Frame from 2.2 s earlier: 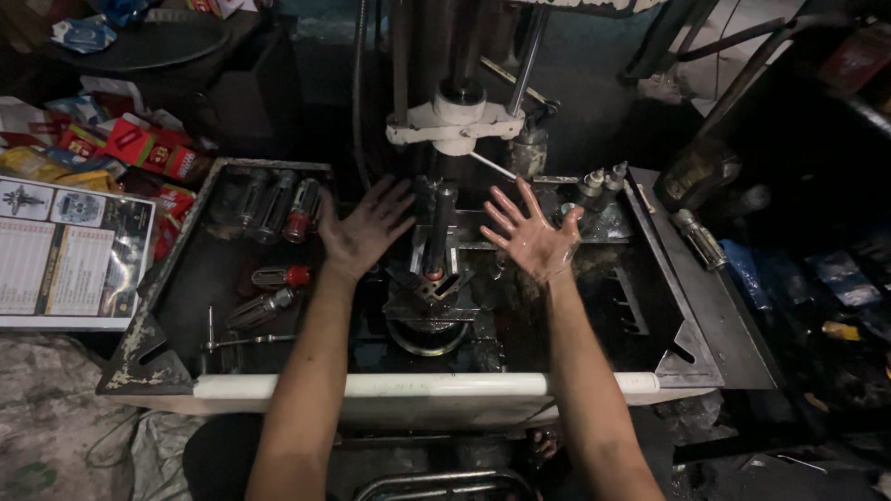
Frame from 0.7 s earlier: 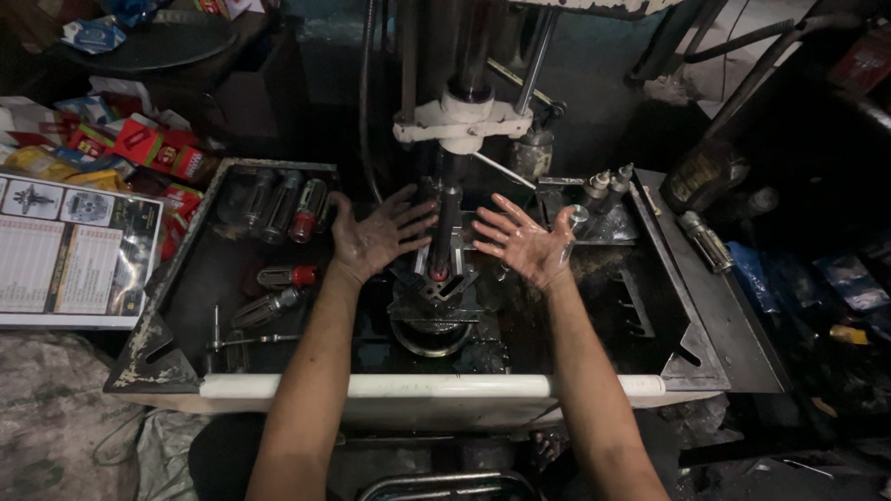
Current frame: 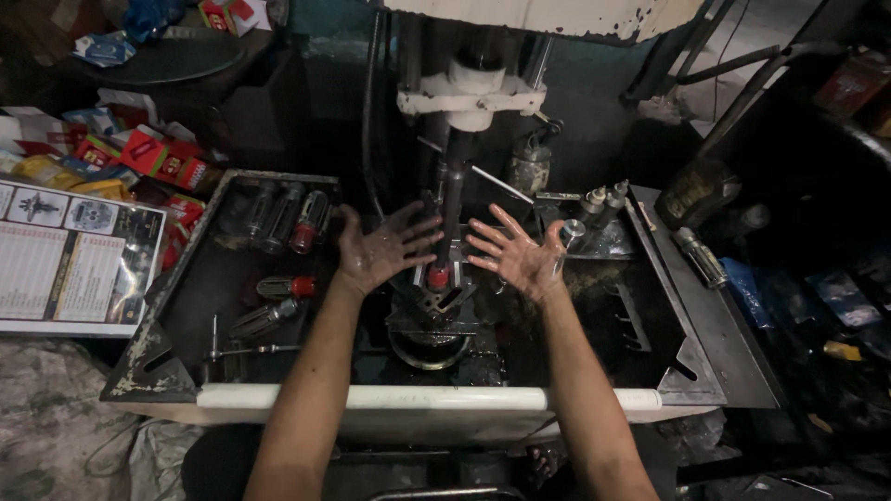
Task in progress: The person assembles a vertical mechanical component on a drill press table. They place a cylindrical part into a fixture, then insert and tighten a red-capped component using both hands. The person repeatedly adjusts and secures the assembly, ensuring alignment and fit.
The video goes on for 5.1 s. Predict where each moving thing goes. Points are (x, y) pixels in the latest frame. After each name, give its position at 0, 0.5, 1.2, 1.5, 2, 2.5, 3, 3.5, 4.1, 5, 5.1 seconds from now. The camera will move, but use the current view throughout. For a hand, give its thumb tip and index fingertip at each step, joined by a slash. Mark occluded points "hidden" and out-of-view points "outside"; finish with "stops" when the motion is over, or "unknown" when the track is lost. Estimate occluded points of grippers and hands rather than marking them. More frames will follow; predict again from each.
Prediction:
left hand: (337, 203)/(420, 204) (330, 203)/(414, 201) (351, 212)/(399, 200) (335, 209)/(397, 196) (417, 248)/(409, 211) (418, 247)/(414, 229) (419, 260)/(418, 245) (416, 270)/(416, 256) (426, 266)/(420, 229) (426, 272)/(419, 243) (426, 272)/(420, 243)
right hand: (569, 220)/(492, 204) (575, 221)/(516, 193) (549, 222)/(485, 209) (535, 224)/(483, 215) (510, 223)/(494, 208) (463, 241)/(486, 204) (538, 220)/(500, 203) (542, 219)/(493, 201) (479, 227)/(459, 235) (460, 246)/(459, 232) (459, 246)/(460, 230)

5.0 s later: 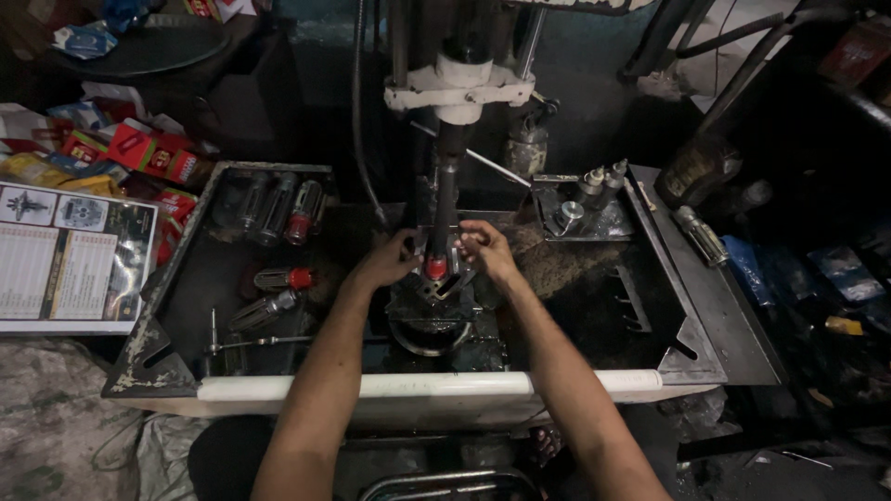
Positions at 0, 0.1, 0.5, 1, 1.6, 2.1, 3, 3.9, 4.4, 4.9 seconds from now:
left hand: (424, 259)/(416, 229) (424, 259)/(417, 230) (424, 259)/(420, 233) (423, 260)/(421, 236) (424, 261)/(421, 242) (426, 262)/(425, 247) (426, 265)/(425, 251) (425, 267)/(424, 255) stops
right hand: (457, 232)/(456, 217) (456, 232)/(456, 215) (450, 245)/(451, 221) (452, 259)/(452, 228) (454, 241)/(460, 227) (467, 221)/(457, 234) (478, 245)/(477, 247) (493, 208)/(481, 215) (507, 208)/(456, 251) (468, 218)/(471, 220)

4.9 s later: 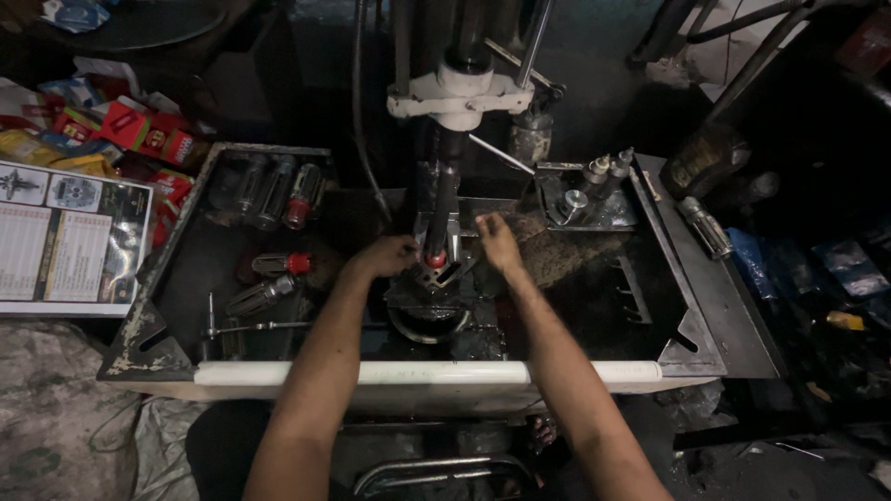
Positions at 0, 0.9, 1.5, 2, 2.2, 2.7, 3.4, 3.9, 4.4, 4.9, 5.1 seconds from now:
right hand: (469, 204)/(472, 207) (469, 211)/(464, 218) (454, 233)/(464, 211) (469, 208)/(468, 223) (468, 212)/(470, 225) (462, 211)/(486, 204) (452, 244)/(463, 208) (464, 217)/(467, 232) (464, 222)/(472, 227) (452, 244)/(456, 237) (449, 243)/(452, 240)

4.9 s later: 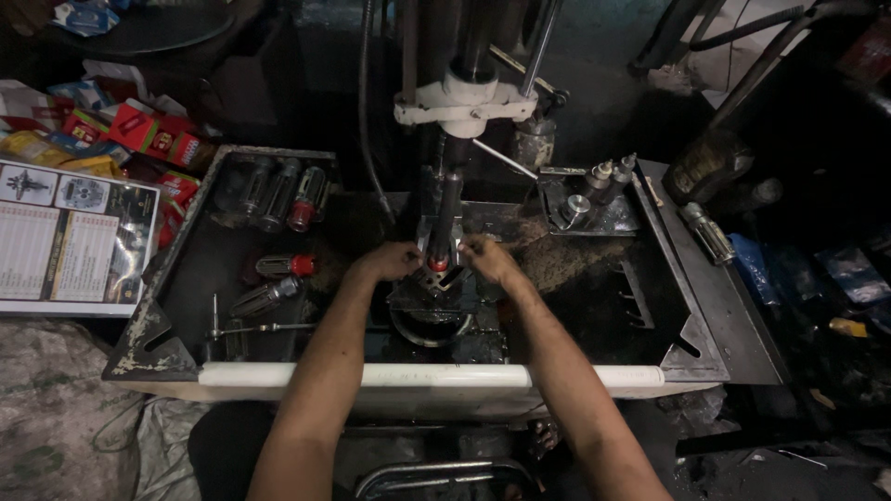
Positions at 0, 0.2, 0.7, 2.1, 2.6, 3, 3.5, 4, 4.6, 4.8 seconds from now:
left hand: (429, 262)/(427, 254) (429, 261)/(428, 254) (429, 261)/(426, 254) (430, 263)/(427, 254) (432, 263)/(437, 234) (439, 262)/(440, 224) (445, 247)/(441, 199) (447, 249)/(442, 201) (444, 258)/(440, 205) (443, 258)/(440, 198)
right hand: (456, 248)/(459, 240) (452, 247)/(455, 243) (454, 255)/(454, 252) (452, 262)/(451, 255) (458, 262)/(452, 235) (449, 257)/(445, 227) (457, 248)/(461, 198) (463, 253)/(457, 205) (466, 256)/(454, 212) (464, 252)/(459, 205)

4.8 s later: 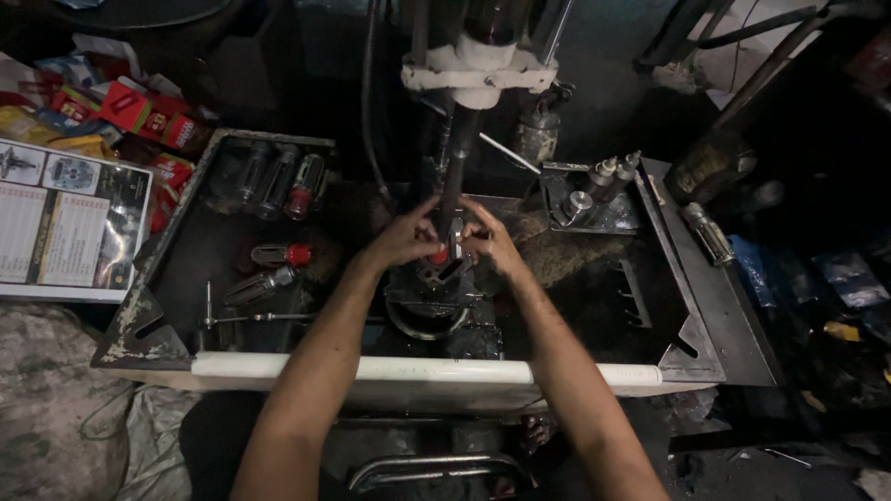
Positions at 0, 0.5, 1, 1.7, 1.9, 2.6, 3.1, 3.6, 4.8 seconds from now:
left hand: (443, 251)/(442, 191) (445, 247)/(441, 190) (439, 257)/(440, 206) (445, 240)/(442, 192) (444, 236)/(443, 191) (433, 238)/(441, 207) (433, 234)/(442, 197) stops
right hand: (464, 246)/(461, 198) (464, 246)/(461, 195) (462, 256)/(454, 214) (464, 242)/(461, 203) (465, 243)/(461, 203) (464, 249)/(459, 211) (461, 245)/(459, 207) (461, 235)/(471, 214) (456, 248)/(468, 220)

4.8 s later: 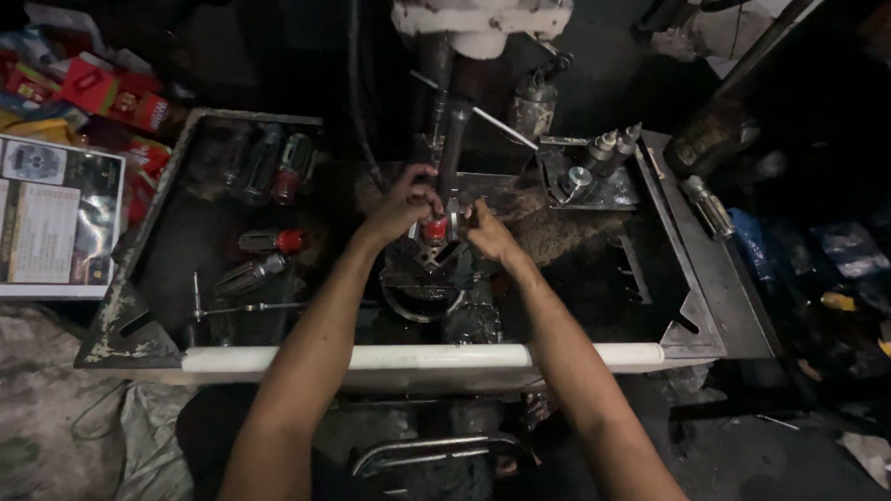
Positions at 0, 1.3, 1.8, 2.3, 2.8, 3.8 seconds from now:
dark metal shaft with red collar: (447, 175) (444, 186) (447, 177) (444, 194) (446, 186) (444, 197)
left hand: (431, 209)/(438, 169) (429, 218)/(437, 180) (431, 213)/(437, 172) (428, 225)/(436, 188) stops

